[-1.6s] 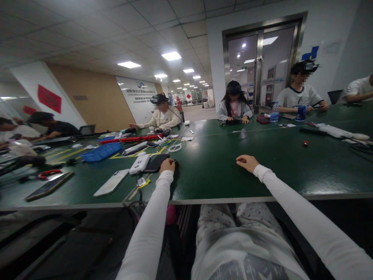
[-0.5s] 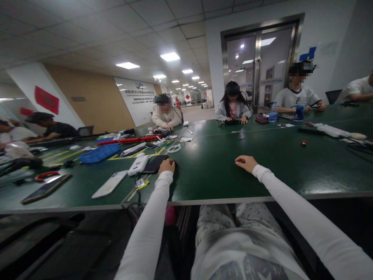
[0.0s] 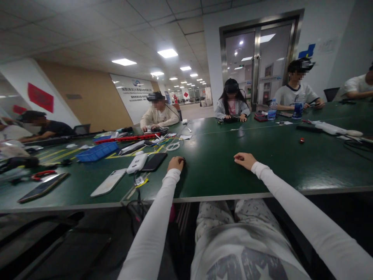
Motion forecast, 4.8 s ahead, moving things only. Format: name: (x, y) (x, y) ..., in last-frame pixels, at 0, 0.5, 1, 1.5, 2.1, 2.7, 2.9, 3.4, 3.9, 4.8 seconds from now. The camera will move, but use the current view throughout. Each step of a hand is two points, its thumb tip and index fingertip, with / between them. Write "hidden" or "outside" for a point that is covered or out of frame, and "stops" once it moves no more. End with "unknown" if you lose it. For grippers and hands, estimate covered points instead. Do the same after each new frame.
small black case-like gadget: (182, 161) (235, 160) (235, 158) (235, 156) (234, 155) (234, 157) (234, 159) (218, 155) (169, 161) (168, 162)
tiny dark earbud-like piece: hidden hidden hidden hidden (225, 151) (209, 147) (222, 149) hidden hidden hidden
left hand: (183, 161)/(183, 159) (232, 161)/(233, 158) (231, 160)/(231, 156) (230, 158)/(231, 153) (228, 155)/(227, 150) (213, 149)/(210, 147) (224, 152)/(223, 148) (217, 156)/(217, 153) (170, 161)/(168, 159) (168, 162)/(166, 160)
right hand: (236, 161)/(234, 158) (234, 169)/(231, 154) (234, 167)/(232, 154) (234, 164)/(232, 148) (234, 163)/(233, 147) (234, 165)/(233, 149) (233, 166)/(232, 152) (233, 163)/(232, 152) (234, 164)/(233, 154) (234, 164)/(232, 156)

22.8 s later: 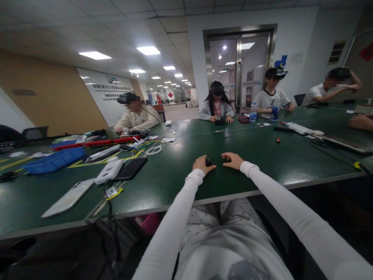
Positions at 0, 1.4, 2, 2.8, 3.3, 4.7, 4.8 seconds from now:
small black case-like gadget: (208, 162) (217, 160) (217, 162) (155, 168) (143, 173) hidden hidden
left hand: (213, 167)/(205, 156) (215, 162)/(215, 160) (202, 152)/(201, 151) (157, 167)/(155, 164) (141, 171)/(139, 170) (144, 171)/(143, 171) (145, 171)/(143, 171)
right hand: (225, 164)/(222, 155) (218, 169)/(214, 154) (218, 169)/(214, 156) (223, 161)/(220, 155) (223, 163)/(220, 158) stops

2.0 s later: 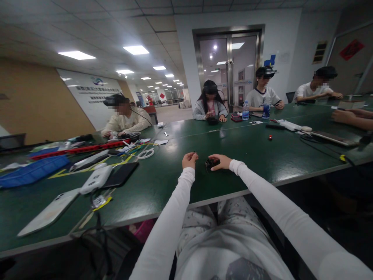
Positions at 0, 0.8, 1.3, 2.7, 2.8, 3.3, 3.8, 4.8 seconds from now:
small black case-like gadget: (212, 163) (147, 173) (134, 180) hidden hidden (187, 165) (214, 161) (214, 162)
left hand: (196, 154)/(195, 153) (149, 172)/(147, 170) (132, 177)/(130, 177) (136, 177)/(134, 177) (136, 177)/(135, 177) (188, 165)/(188, 162) (212, 162)/(212, 159) (197, 153)/(197, 153)
right hand: (213, 170)/(209, 157) (218, 162)/(214, 156) (218, 164)/(214, 159) (218, 164)/(215, 160) (218, 164)/(215, 160) (215, 169)/(211, 157) stops

